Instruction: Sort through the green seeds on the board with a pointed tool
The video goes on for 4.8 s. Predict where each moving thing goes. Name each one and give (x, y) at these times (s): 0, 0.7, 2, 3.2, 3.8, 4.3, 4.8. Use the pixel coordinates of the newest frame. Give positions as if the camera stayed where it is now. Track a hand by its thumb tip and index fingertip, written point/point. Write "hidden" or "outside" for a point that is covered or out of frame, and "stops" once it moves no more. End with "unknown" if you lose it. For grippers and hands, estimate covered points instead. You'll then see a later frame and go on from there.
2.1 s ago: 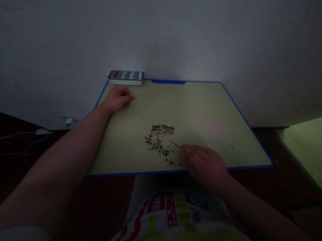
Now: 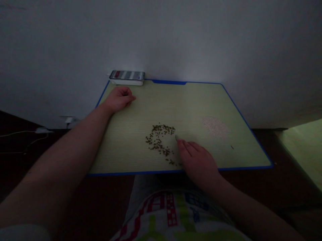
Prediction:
small thin pointed scraper tool: (177, 139) (177, 150) (171, 160) (184, 160) (184, 155) (181, 164) (180, 161)
right hand: (187, 152)/(177, 141) (192, 161)/(179, 155) (186, 172)/(173, 164) (199, 169)/(187, 164) (198, 163)/(186, 157) (196, 171)/(182, 168) (195, 169)/(182, 165)

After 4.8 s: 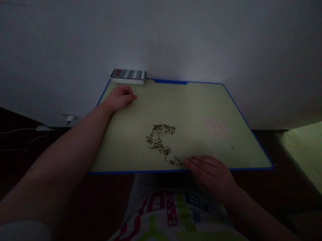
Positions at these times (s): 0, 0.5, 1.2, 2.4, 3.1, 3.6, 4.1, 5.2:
small thin pointed scraper tool: (180, 161) (175, 153) (181, 151) (177, 147) (178, 138) (197, 126) (192, 127) (179, 156)
right hand: (195, 169)/(182, 164) (186, 165)/(176, 158) (191, 161)/(183, 153) (184, 157)/(177, 150) (186, 149)/(180, 141) (201, 137)/(195, 128) (197, 137)/(189, 128) (195, 161)/(181, 158)

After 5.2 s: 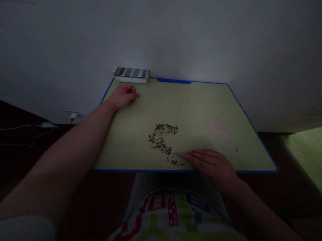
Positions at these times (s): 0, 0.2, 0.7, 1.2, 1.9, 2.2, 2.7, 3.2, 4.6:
small thin pointed scraper tool: (181, 156) (178, 157) (173, 161) (175, 156) (174, 161) (171, 160) (173, 158) (174, 162) (183, 150)
right hand: (198, 162)/(184, 158) (194, 163)/(181, 160) (187, 168)/(176, 165) (188, 164)/(176, 160) (190, 168)/(176, 165) (186, 166)/(173, 163) (187, 166)/(174, 160) (189, 168)/(174, 164) (196, 158)/(186, 152)

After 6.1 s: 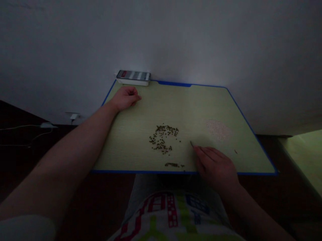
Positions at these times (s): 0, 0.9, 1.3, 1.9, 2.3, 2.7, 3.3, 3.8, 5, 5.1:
small thin pointed scraper tool: (192, 145) (195, 137) (179, 143) (176, 152) (174, 149) (179, 159) (175, 157) (172, 157) (170, 161) (167, 161)
left hand: (141, 98)/(135, 98) (141, 99)/(135, 99) (141, 99)/(135, 99) (141, 98)/(135, 99) (141, 98)/(135, 99) (141, 99)/(135, 99) (140, 97)/(134, 97) (136, 93)/(130, 94) (141, 96)/(135, 97) (141, 96)/(135, 97)
right hand: (199, 155)/(193, 148) (202, 146)/(194, 138) (189, 152)/(180, 146) (190, 160)/(180, 154) (188, 155)/(175, 150) (195, 164)/(182, 159) (191, 163)/(177, 159) (184, 161)/(172, 158) (185, 167)/(170, 164) (181, 168)/(168, 164)

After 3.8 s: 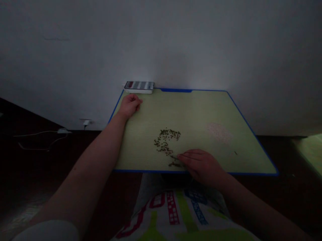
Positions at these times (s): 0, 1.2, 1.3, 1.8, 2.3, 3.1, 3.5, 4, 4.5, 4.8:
small thin pointed scraper tool: (175, 157) (174, 162) (170, 161) (165, 160) (174, 168) (183, 165) (163, 163) (175, 166) (179, 167) (171, 165)
right hand: (186, 161)/(175, 159) (186, 167)/(173, 164) (183, 168)/(171, 164) (178, 164)/(165, 161) (190, 170)/(177, 171) (192, 164)/(183, 160) (174, 161)/(162, 159) (181, 162)/(170, 162) (186, 166)/(177, 165) (185, 173)/(171, 168)

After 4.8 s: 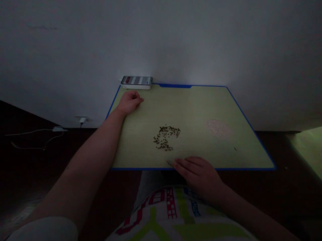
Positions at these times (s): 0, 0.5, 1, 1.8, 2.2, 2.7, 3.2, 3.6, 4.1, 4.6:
small thin pointed scraper tool: (171, 163) (178, 152) (179, 149) (180, 146) (184, 145) (177, 150) (172, 143) (178, 141) (200, 130) (181, 147)
right hand: (185, 171)/(172, 166) (190, 165)/(179, 157) (193, 159)/(179, 153) (191, 158)/(180, 151) (195, 157)/(184, 149) (189, 161)/(178, 153) (178, 154)/(170, 145) (185, 152)/(177, 143) (205, 140)/(198, 131) (194, 157)/(180, 149)

